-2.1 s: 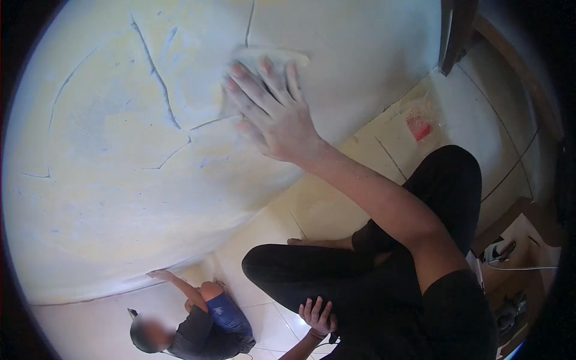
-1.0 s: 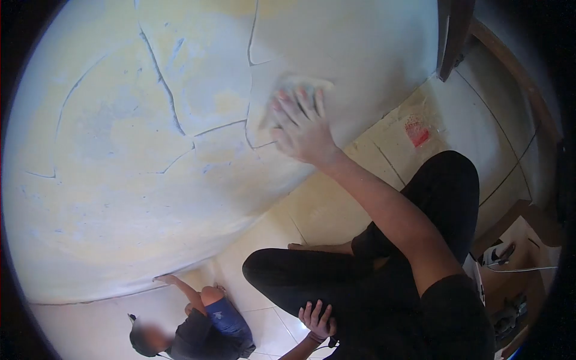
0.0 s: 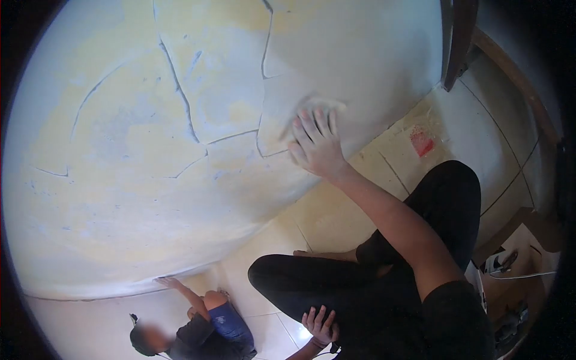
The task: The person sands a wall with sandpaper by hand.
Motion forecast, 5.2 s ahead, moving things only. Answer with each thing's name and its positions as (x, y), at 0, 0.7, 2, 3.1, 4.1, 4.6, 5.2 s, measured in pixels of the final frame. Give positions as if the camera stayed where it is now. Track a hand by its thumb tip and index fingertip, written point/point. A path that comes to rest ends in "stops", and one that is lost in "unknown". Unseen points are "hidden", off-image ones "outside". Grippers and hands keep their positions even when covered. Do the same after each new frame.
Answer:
sheet of sandpaper: (311, 119) (292, 120) (307, 139) (269, 125) (278, 120) (266, 104) (258, 94)
right hand: (290, 147)/(291, 119) (269, 152)/(270, 120) (287, 167)/(283, 141) (246, 168)/(243, 132) (250, 156)/(247, 122) (248, 146)/(242, 110) (238, 140)/(232, 101)

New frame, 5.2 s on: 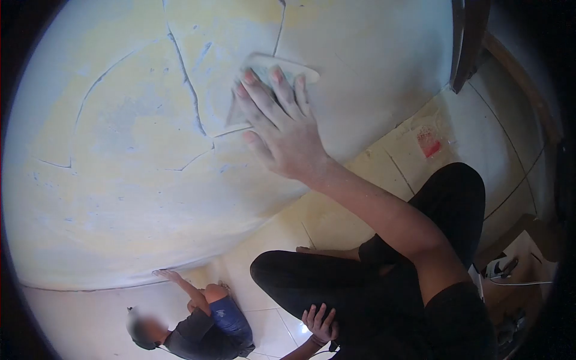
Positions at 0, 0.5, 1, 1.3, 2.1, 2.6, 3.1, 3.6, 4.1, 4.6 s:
sheet of sandpaper: (268, 87) (263, 88) (275, 93) (300, 126) (293, 121) (303, 131) (309, 130) stops
right hand: (247, 134)/(241, 94) (242, 135)/(237, 92) (252, 138)/(251, 98) (282, 155)/(281, 125) (277, 150)/(271, 119) (286, 157)/(286, 128) (287, 157)/(290, 126) (293, 159)/(293, 133) (294, 160)/(292, 134) (291, 160)/(288, 134)

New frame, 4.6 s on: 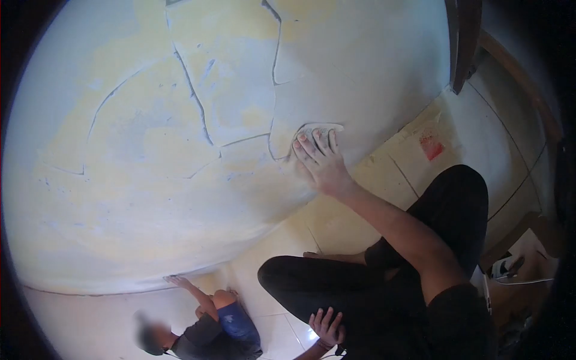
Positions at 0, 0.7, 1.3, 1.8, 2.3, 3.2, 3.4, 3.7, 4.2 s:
sheet of sandpaper: (313, 140) (292, 109) (300, 102) (302, 67) (351, 40) (292, 94) (295, 74) (330, 68) (348, 43)
right hand: (296, 167)/(292, 143) (275, 147)/(272, 112) (277, 138)/(278, 102) (274, 108)/(282, 59) (314, 67)/(341, 28) (267, 139)/(273, 91) (280, 111)/(278, 67) (294, 99)/(316, 58) (320, 67)/(347, 29)

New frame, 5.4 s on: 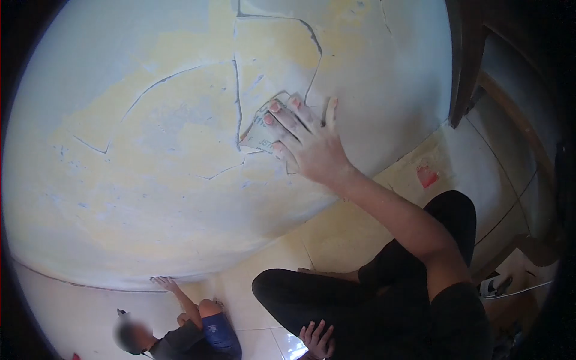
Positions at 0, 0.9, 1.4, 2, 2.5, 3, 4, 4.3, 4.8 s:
sheet of sandpaper: (279, 125) (280, 140) (277, 136) (281, 111) (266, 150) (259, 133) (261, 132) (304, 76) (283, 101)
right hand: (279, 148)/(266, 118) (275, 163)/(273, 131) (266, 173)/(257, 142) (274, 149)/(257, 123) (273, 174)/(249, 162) (269, 162)/(243, 148) (281, 156)/(251, 144) (300, 112)/(280, 85) (291, 138)/(267, 112)

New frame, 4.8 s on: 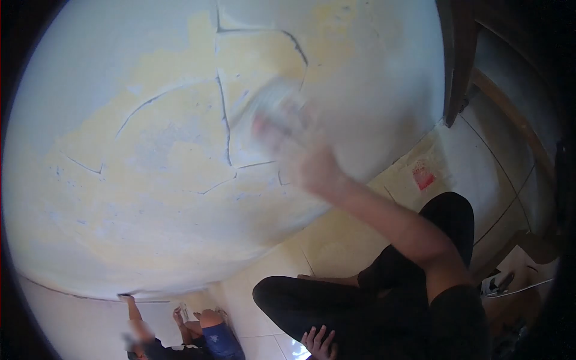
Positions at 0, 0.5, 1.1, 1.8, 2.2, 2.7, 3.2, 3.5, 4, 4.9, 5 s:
sheet of sandpaper: (272, 113) (250, 161) (247, 145) (354, 44) (264, 97) (255, 107) (254, 111) (335, 43) (364, 32) (269, 88) (334, 40)
right hand: (282, 150)/(256, 126) (268, 187)/(241, 177) (272, 175)/(246, 162) (338, 70)/(334, 33) (285, 138)/(258, 117) (278, 144)/(250, 129) (281, 145)/(246, 128) (318, 87)/(303, 53) (350, 63)/(343, 31) (282, 132)/(256, 109) (322, 71)/(310, 35)

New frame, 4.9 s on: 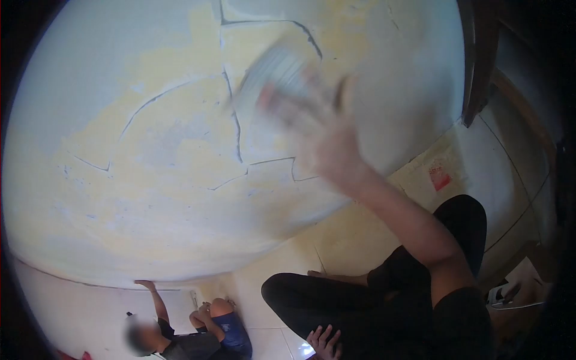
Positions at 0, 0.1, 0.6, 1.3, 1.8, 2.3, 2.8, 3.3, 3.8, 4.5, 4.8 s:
sheet of sandpaper: (279, 83) (348, 31) (322, 37) (361, 27) (349, 36) (383, 17) (274, 85) (265, 145) (279, 124) (319, 48) (248, 119)
right hand: (293, 129)/(265, 105) (336, 64)/(322, 26) (322, 86)/(297, 54) (345, 74)/(335, 36) (335, 81)/(313, 51) (366, 49)/(354, 9) (294, 130)/(264, 110) (283, 170)/(257, 158) (300, 150)/(273, 132) (316, 95)/(296, 61) (280, 154)/(246, 142)

